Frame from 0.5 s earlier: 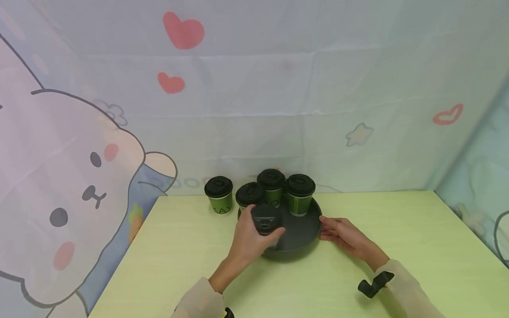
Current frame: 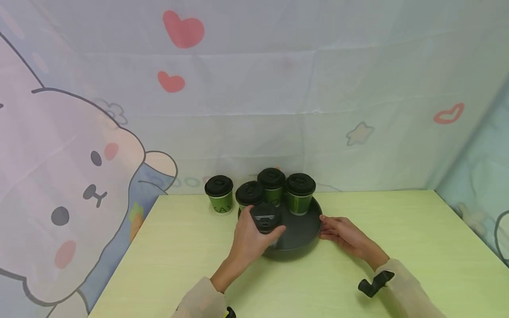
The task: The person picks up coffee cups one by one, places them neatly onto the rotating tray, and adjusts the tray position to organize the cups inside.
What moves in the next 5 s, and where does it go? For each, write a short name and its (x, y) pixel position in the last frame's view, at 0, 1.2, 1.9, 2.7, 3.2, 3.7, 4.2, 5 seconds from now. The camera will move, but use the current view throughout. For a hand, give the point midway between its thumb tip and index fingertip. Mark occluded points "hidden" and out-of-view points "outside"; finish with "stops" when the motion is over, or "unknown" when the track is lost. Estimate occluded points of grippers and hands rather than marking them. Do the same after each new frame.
white coffee cup with black lid: (266, 224) (266, 226) (258, 223) (255, 220) (253, 217) stops
green coffee cup with black lid: (250, 199) (250, 199) (253, 195) (257, 193) (260, 191) stops
green coffee cup with black lid: (271, 187) (271, 187) (278, 187) (283, 187) (287, 188) stops
green coffee cup with black lid: (300, 194) (300, 194) (305, 199) (308, 202) (309, 205) stops
left hand: (266, 212) (234, 215) (242, 219) (241, 219) (241, 219) (241, 218) (240, 219) (210, 189)

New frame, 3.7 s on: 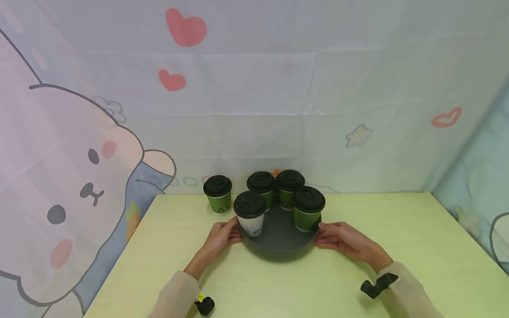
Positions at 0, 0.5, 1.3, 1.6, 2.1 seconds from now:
left hand: (239, 218) (239, 219) (209, 188) (215, 181) (220, 181)

